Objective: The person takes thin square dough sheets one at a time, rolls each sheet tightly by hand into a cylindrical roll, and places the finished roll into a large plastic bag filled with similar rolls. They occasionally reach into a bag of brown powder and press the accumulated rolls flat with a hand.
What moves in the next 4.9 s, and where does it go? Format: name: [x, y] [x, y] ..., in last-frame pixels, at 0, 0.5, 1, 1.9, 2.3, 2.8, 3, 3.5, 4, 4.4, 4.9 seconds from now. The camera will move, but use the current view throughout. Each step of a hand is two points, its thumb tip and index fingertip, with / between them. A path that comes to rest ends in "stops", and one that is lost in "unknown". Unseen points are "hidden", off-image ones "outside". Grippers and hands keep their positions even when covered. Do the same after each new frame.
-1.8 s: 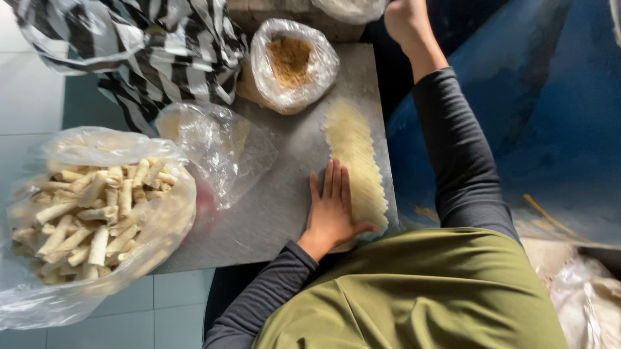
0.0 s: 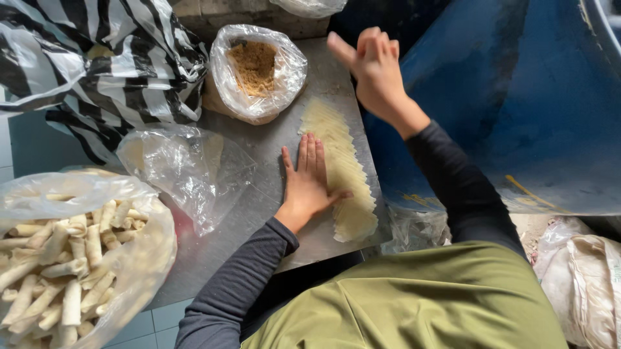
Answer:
left hand: [352, 195]/[315, 140] [356, 195]/[317, 142] [357, 193]/[318, 138] [352, 183]/[311, 131] [350, 178]/[310, 129] [351, 183]/[311, 133] [352, 182]/[311, 133] [352, 180]/[311, 131] [351, 178]/[310, 130] [351, 181]/[311, 132] [350, 184]/[311, 135]

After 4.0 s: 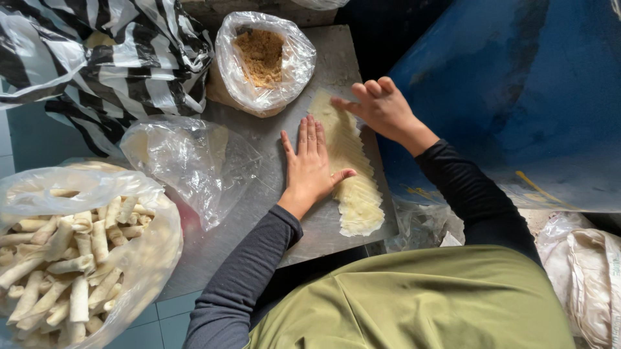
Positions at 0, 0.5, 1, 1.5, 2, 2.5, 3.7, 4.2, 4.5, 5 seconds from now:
left hand: [356, 172]/[315, 122] [356, 175]/[316, 124] [355, 178]/[316, 127] [357, 180]/[317, 129] [357, 179]/[316, 127] [357, 180]/[317, 129] [343, 227]/[334, 222] [344, 226]/[338, 223] [347, 227]/[341, 220] [346, 222]/[342, 207]
right hand: [365, 103]/[330, 100] [348, 83]/[316, 81] unknown

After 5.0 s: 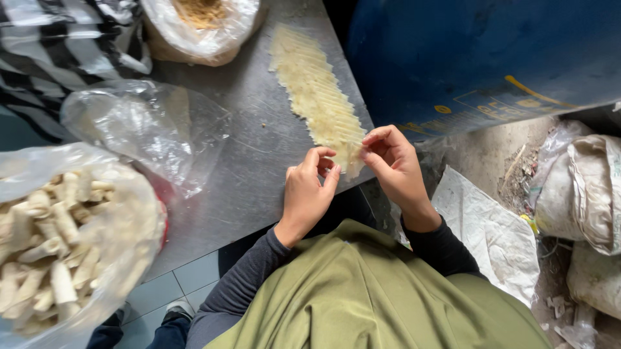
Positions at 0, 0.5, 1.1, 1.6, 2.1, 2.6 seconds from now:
thin square dough sheet: [347, 159] [286, 149] [274, 154] stops
left hand: [336, 170]/[329, 155] [270, 153]/[267, 143] [255, 166]/[247, 152] [255, 163]/[248, 151] [260, 162]/[255, 149] [258, 163]/[254, 152]
right hand: [363, 154]/[368, 143] [309, 144]/[306, 134] [297, 169]/[265, 155] [301, 174]/[285, 170] [213, 6]/outside [220, 38]/[214, 17]

